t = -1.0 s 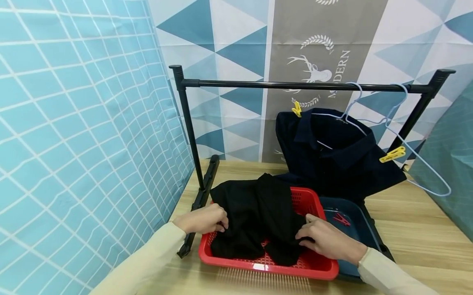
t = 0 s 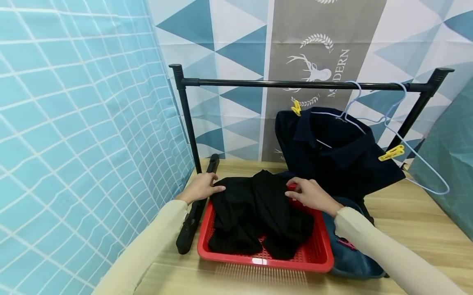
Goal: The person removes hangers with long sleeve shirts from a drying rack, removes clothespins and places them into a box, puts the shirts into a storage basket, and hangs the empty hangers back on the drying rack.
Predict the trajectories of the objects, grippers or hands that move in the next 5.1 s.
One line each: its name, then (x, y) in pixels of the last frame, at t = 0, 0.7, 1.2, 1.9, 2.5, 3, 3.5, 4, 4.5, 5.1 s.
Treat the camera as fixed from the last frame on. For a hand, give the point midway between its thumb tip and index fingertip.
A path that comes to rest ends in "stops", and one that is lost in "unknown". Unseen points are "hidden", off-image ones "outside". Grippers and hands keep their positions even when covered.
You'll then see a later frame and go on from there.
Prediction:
black shirt: (259, 215) (258, 214) (257, 211) (263, 226) stops
left hand: (217, 186) (213, 184) (215, 179) (220, 243) (222, 241) (212, 220) (201, 221) stops
right hand: (284, 192) (279, 186) (294, 186) (308, 258) (306, 257) (311, 243) (318, 235) (319, 236) (337, 205) (391, 170)

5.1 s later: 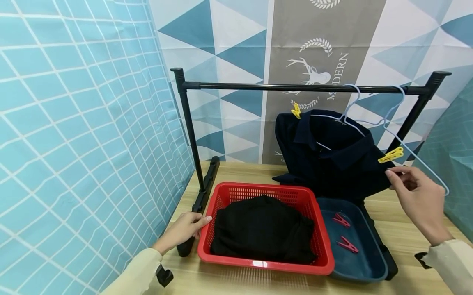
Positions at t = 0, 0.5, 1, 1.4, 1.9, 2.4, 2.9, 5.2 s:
navy collared shirt: (336, 157) (336, 157) (335, 158) (335, 158) (333, 155) (318, 155) (292, 157) (263, 219)
light blue wire hanger: (342, 126) (342, 126) (341, 126) (341, 125) (339, 119) (320, 118) (296, 121) (257, 211)
yellow clothespin: (392, 155) (392, 155) (386, 160) (389, 159) (396, 153) (381, 151) (363, 152) (315, 220)
yellow clothespin: (296, 111) (296, 111) (298, 108) (302, 107) (293, 102) (272, 104) (239, 110) (209, 219)
left hand: (203, 226) (203, 226) (203, 226) (203, 226) (203, 226) (203, 226) (202, 227) (184, 224)
right hand: (390, 172) (398, 171) (386, 174) (388, 174) (394, 168) (380, 166) (361, 168) (317, 236)

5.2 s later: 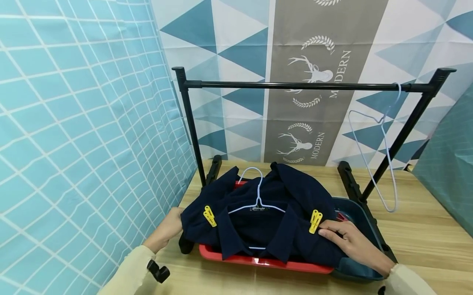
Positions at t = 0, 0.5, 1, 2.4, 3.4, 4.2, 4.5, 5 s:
left hand: (185, 222) (184, 202) (200, 230) (200, 235) stops
right hand: (317, 235) (317, 234) (317, 229) (317, 216) (319, 222) (325, 217) (325, 213) (323, 210)

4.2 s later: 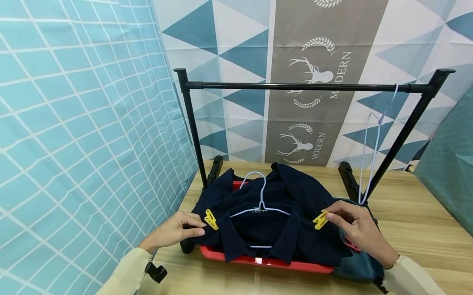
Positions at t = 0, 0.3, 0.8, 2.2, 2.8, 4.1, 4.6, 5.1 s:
yellow clothespin: (321, 220) (321, 217) (320, 213) (333, 210) (341, 213) (354, 219) (355, 222) (352, 225)
right hand: (325, 217) (325, 213) (322, 210) (336, 209) (344, 211) (353, 218) (351, 225) (348, 229)

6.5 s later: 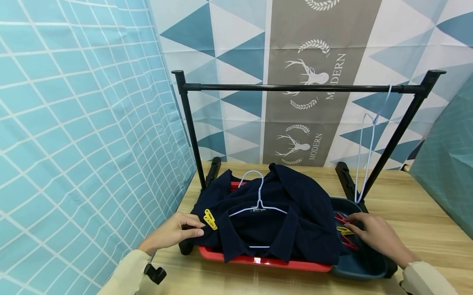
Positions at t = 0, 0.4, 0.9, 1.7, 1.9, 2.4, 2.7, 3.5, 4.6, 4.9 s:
right hand: (344, 227) (334, 221) (320, 215) (297, 209) (292, 210) (274, 214) (261, 218) (224, 223) (203, 220) (201, 229)

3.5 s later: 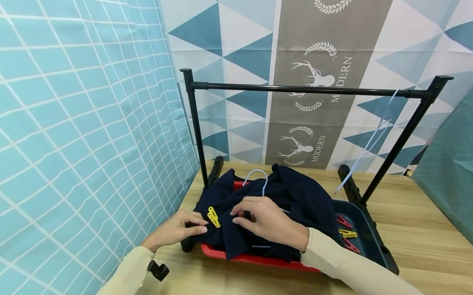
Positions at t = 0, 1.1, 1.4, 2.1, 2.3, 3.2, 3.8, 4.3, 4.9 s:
yellow clothespin: (214, 217) (213, 217) (212, 218) (212, 220) (212, 221) (214, 223) (214, 218) (222, 217) (236, 213)
right hand: (229, 221) (207, 217) (205, 227) (203, 228) (203, 230) (205, 224) (206, 219) (214, 217) (229, 212)

